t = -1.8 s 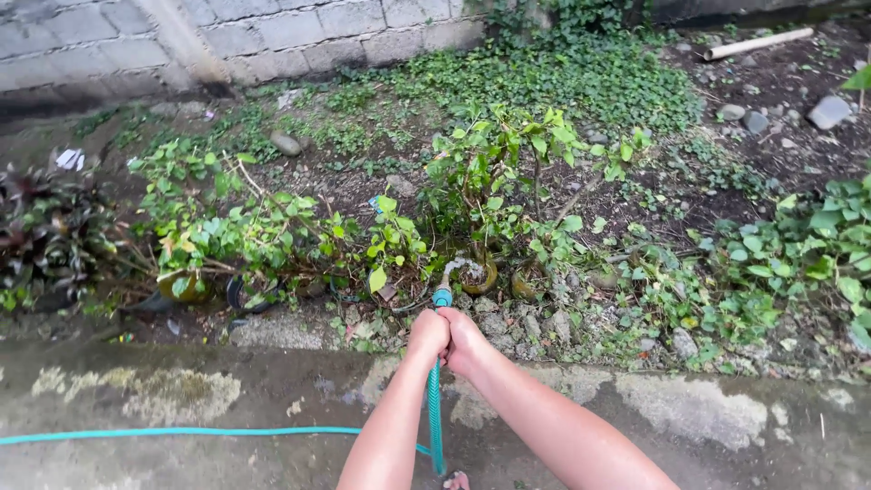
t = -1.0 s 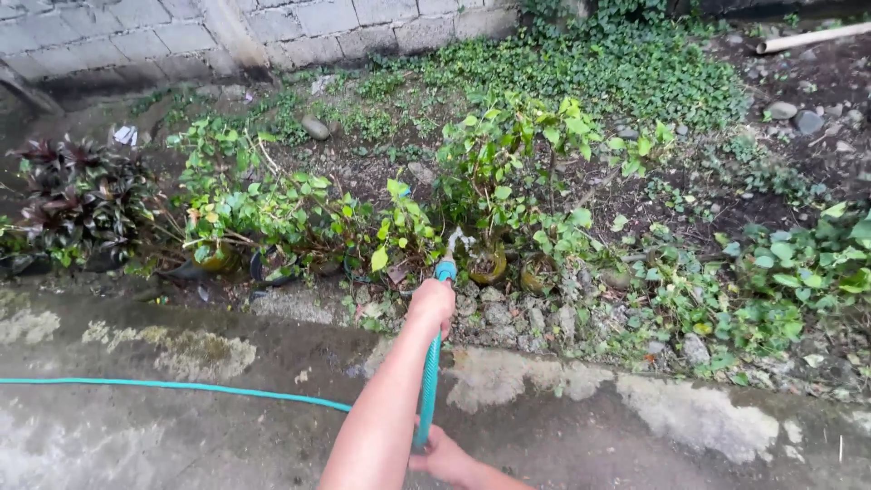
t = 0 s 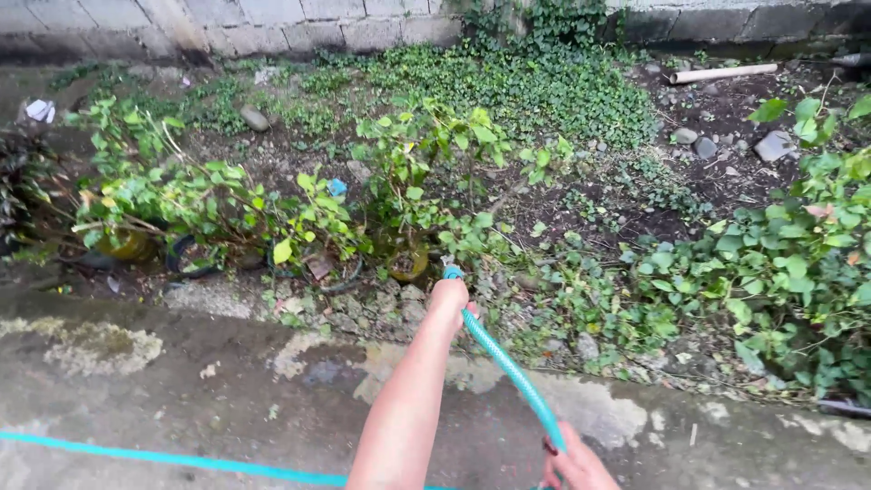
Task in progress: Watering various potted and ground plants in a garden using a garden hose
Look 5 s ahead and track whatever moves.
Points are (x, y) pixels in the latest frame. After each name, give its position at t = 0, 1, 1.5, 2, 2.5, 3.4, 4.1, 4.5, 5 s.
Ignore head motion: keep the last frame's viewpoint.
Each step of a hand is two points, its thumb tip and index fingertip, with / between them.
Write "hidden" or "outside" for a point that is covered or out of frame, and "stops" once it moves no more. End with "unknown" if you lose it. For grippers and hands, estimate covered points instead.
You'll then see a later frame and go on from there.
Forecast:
teal garden hose with nozzle: (452, 274) (527, 309) (513, 286) (555, 269) (597, 255) (605, 170) (607, 267) (576, 284) (631, 320)
left hand: (454, 286)/(464, 287) (532, 319)/(546, 326) (520, 285)/(533, 294) (557, 265)/(567, 274) (605, 249)/(608, 260) (639, 190)/(621, 207) (630, 284)/(619, 309) (575, 301)/(575, 318) (644, 342)/(634, 363)
right hand: (550, 449)/(550, 451) (549, 322)/(540, 340) (527, 294)/(518, 314) (557, 285)/(567, 302) (595, 267)/(606, 289) (600, 205)/(600, 236) (607, 274)/(610, 304) (601, 290)/(603, 322) (629, 326)/(625, 358)

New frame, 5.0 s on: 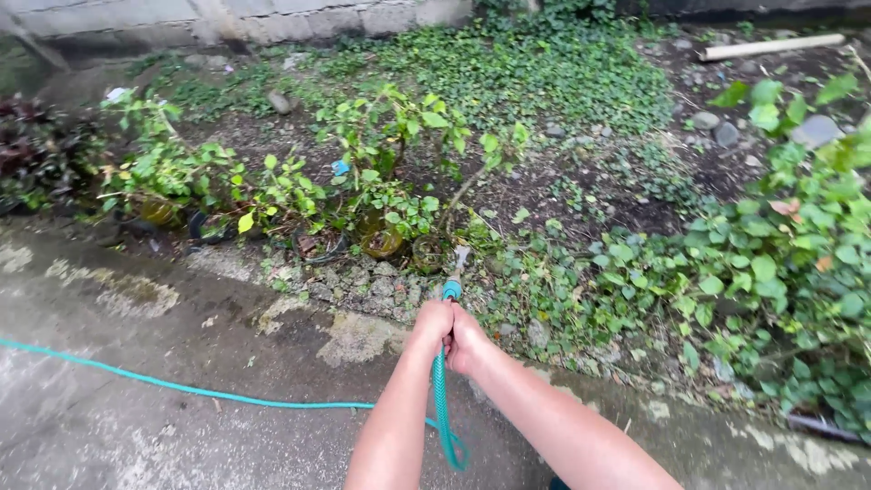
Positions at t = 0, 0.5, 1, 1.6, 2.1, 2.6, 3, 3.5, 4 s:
teal garden hose with nozzle: (452, 290) (504, 283) (517, 288) (534, 295) (563, 321) (591, 316) (635, 312) (785, 294) (864, 295)
left hand: (455, 310)/(455, 329) (505, 296)/(503, 305) (524, 311)/(518, 322) (540, 314)/(532, 327) (570, 341)/(555, 352) (608, 344)/(589, 354) (646, 341)/(623, 351) (761, 309)/(738, 326) (833, 310)/(835, 318)
right hand: (448, 295)/(439, 322) (501, 294)/(487, 320) (521, 298)/(507, 324) (534, 305)/(519, 330) (554, 320)/(538, 345) (579, 319)/(563, 344) (620, 337)/(604, 362) (681, 413)/(634, 393) outside

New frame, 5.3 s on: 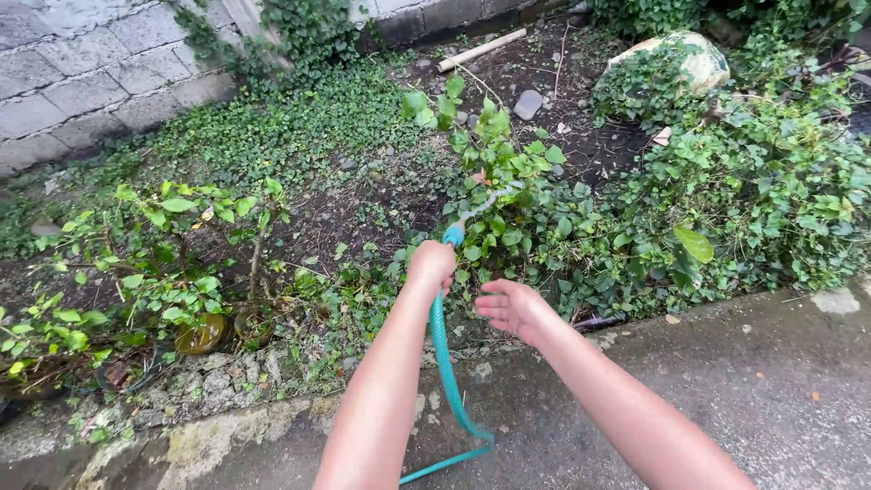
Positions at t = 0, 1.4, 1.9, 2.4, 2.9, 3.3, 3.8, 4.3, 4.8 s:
teal garden hose with nozzle: (453, 235) (344, 273) (251, 300) (111, 353) outside outside outside outside outside
left hand: (444, 245)/(446, 260) (339, 287)/(344, 297) (248, 316)/(258, 325) (108, 370)/(127, 378) outside outside outside outside outside
right hand: (496, 282)/(482, 287) (435, 321)/(428, 327) (407, 325)/(402, 332) (270, 375)/(270, 381) (161, 419)/(164, 427) (62, 458)/(69, 464) (9, 421)/(9, 433) outside outside

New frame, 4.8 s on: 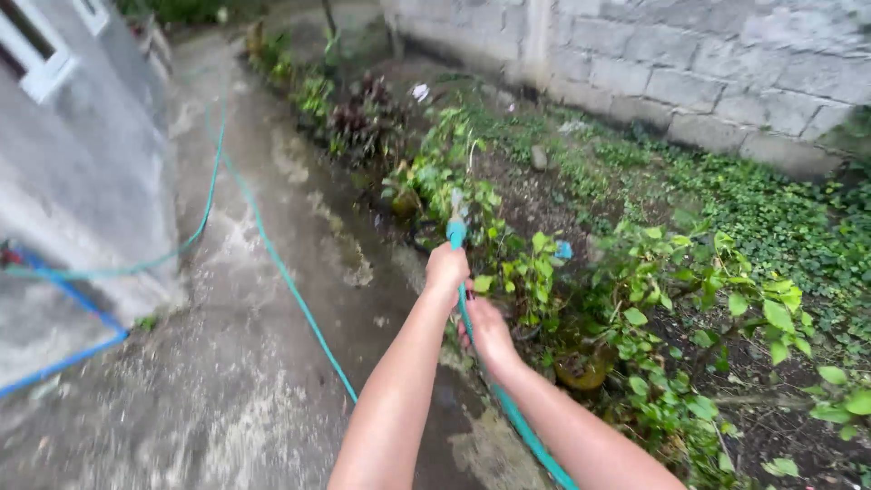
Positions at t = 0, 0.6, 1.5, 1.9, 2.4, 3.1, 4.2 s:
teal garden hose with nozzle: (456, 233) (407, 176) (422, 128) (402, 107) (351, 88) (334, 67) (295, 72)
left hand: (458, 254)/(460, 256) (413, 198)/(412, 199) (427, 146)/(429, 151) (409, 125)/(402, 126) (360, 107)/(357, 106) (344, 91)/(343, 89) (296, 85)/(300, 89)
right hand: (469, 300)/(459, 315) (408, 232)/(405, 247) (420, 161)/(424, 161) (408, 133)/(417, 132) (350, 112)/(361, 107) (331, 87)/(340, 84) (294, 105)/(302, 96)

